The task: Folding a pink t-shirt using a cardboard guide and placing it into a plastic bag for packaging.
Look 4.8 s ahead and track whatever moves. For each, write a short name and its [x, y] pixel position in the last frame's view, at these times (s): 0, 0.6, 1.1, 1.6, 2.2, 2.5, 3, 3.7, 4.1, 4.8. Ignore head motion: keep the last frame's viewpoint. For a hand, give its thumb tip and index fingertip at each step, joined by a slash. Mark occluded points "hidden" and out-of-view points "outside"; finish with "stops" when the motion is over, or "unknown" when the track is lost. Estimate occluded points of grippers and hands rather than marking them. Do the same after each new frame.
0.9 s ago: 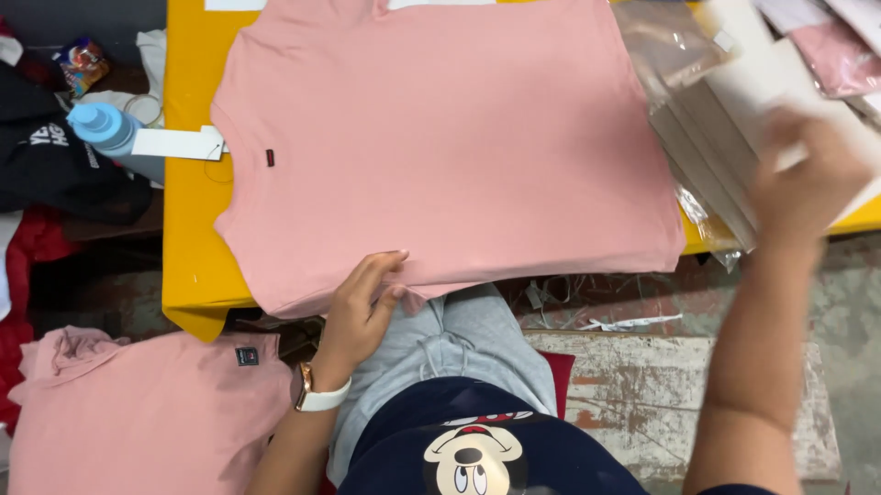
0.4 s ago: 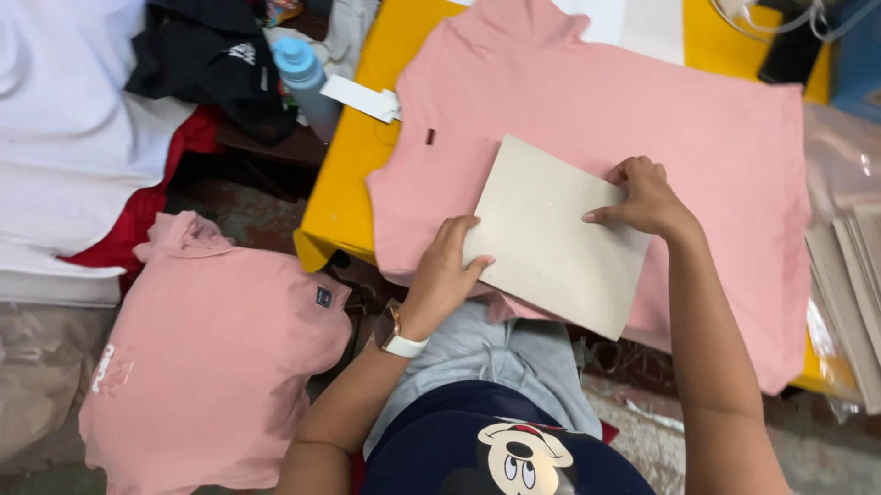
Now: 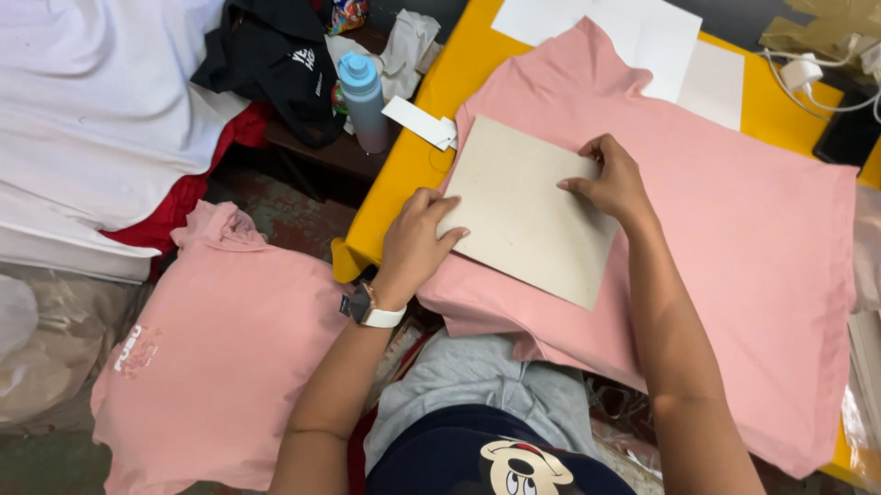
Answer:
pink t-shirt with white hang tag: [647, 241] [625, 201] [625, 207] [630, 221] [630, 221] [630, 221] [630, 221] [628, 224] [623, 218] [623, 215]
beige cardboard sheet: [530, 210] [517, 210] [517, 210] [517, 210] [523, 208] [513, 186] [556, 139] stops
left hand: [464, 235]/[458, 204] [467, 93]/[465, 94] [456, 102]/[449, 94] [424, 99]/[416, 98] [438, 203]/[417, 194] [447, 202]/[429, 185] [422, 322]/[411, 301] [461, 336]/[455, 300] [465, 348]/[466, 305] [460, 353]/[474, 318]
right hand: [567, 189]/[586, 158] [502, 52]/[501, 54] [504, 53]/[504, 53] [533, 83]/[529, 71] [542, 166]/[554, 139] [524, 150]/[538, 123] [492, 239]/[478, 187] [494, 233]/[475, 190] [493, 232]/[473, 190] [502, 235]/[478, 194]

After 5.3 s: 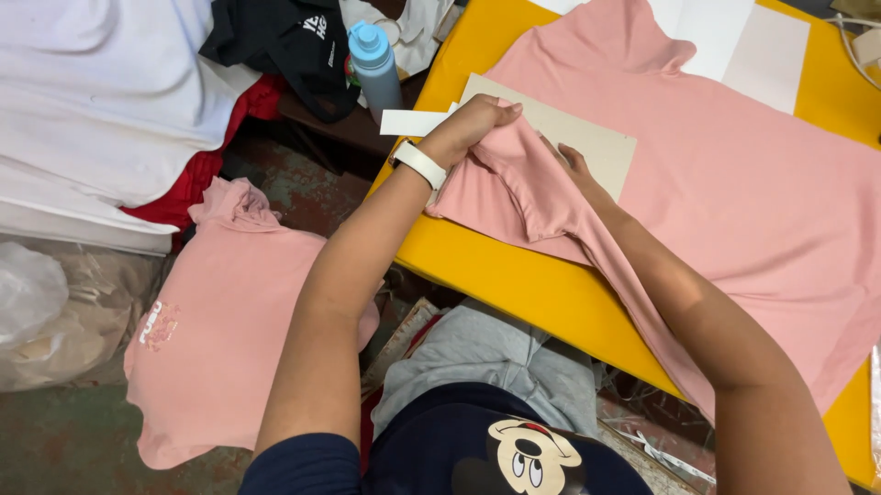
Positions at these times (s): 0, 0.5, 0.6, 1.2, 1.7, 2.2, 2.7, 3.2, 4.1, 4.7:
pink t-shirt with white hang tag: [661, 193] [672, 199] [677, 199] [664, 193] [666, 180] [662, 179] [680, 185] [668, 186] stops
left hand: [524, 105]/[506, 119] [515, 113]/[491, 124] [516, 115]/[494, 126] [515, 112]/[495, 122] [521, 117]/[521, 133] [518, 115]/[500, 127] [523, 99]/[523, 111] [521, 117]/[525, 103] [517, 125]/[503, 91] [524, 96]/[501, 57]
right hand: [535, 205]/[528, 150] [593, 237]/[577, 217] [638, 250]/[618, 242] [860, 365]/[844, 362] outside outside [619, 122]/[628, 105] [650, 202]/[650, 199] [576, 183]/[568, 171] [509, 178]/[486, 166]

